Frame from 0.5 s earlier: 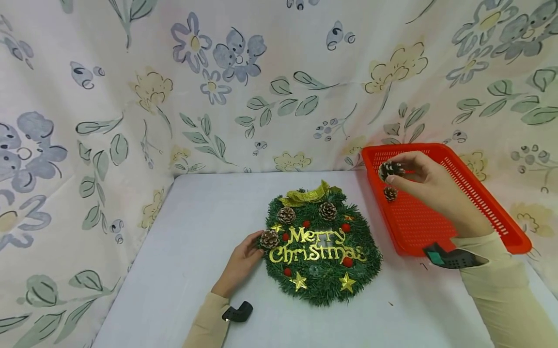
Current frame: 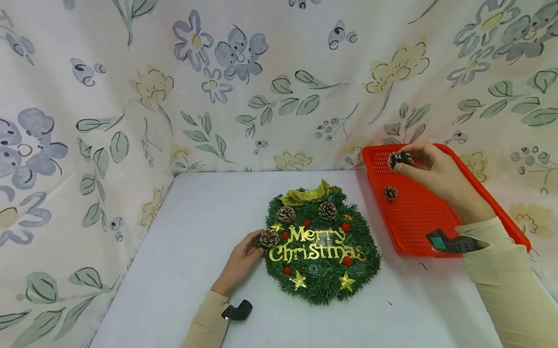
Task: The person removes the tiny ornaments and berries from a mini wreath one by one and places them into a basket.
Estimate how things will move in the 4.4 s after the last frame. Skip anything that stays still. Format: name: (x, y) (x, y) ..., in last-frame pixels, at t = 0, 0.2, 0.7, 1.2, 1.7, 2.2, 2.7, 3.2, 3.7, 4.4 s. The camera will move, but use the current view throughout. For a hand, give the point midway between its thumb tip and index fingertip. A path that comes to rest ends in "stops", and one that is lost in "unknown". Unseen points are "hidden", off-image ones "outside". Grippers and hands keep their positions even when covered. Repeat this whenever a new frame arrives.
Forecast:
white-tipped pine cone: (399, 160) (402, 159) (410, 158) (415, 159) (418, 163) (419, 167) (419, 172) (414, 175) (410, 179) (408, 184)
right hand: (399, 160) (403, 158) (412, 155) (414, 156) (417, 159) (418, 164) (419, 168) (413, 171) (410, 175) (407, 181)

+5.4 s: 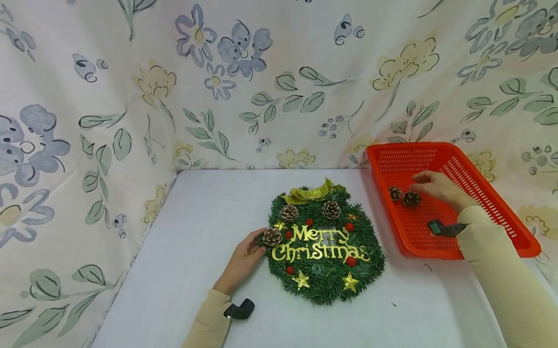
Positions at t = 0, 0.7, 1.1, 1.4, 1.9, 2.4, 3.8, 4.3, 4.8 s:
right hand: (413, 182) (410, 163) (402, 153) (393, 150) (375, 149) (355, 154) (308, 181) (294, 191) (284, 204)

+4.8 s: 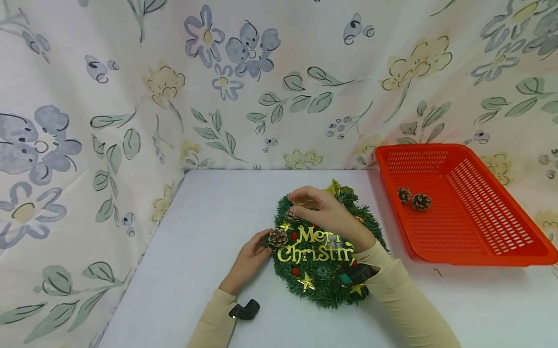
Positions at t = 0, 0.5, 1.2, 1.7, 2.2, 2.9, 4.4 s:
right hand: (290, 205) (282, 217) (280, 227) (276, 232) (271, 237) stops

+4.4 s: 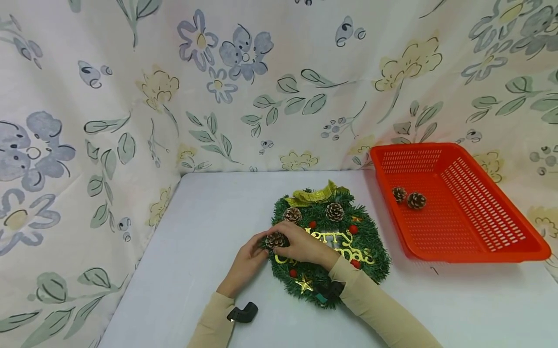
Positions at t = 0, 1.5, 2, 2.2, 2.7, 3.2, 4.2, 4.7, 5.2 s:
white-tipped pine cone: (276, 241) (275, 237) (277, 234) (278, 233) (280, 232) (282, 230) (292, 216) (299, 208) (312, 198)
right hand: (269, 243) (268, 240) (269, 238) (270, 237) (270, 234) (273, 232) (284, 219) (292, 211) (305, 200)

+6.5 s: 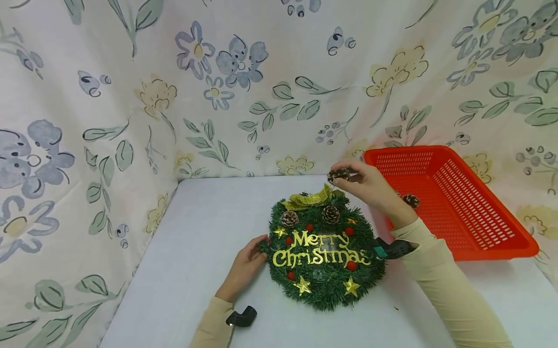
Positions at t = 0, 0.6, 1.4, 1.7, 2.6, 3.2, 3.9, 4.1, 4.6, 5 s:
white-tipped pine cone: (339, 176) (356, 171) (379, 162) (387, 161) (408, 157) (412, 157) (410, 160) (409, 163) (409, 168) (406, 174)
right hand: (333, 177) (349, 170) (375, 160) (383, 159) (405, 154) (407, 152) (405, 156) (403, 160) (403, 165) (402, 171)

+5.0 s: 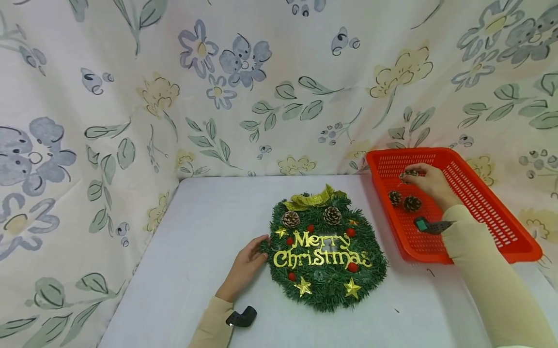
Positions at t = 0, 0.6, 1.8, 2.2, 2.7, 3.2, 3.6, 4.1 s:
white-tipped pine cone: (409, 176) (408, 179) (409, 184) (409, 185) (409, 187) (402, 193) stops

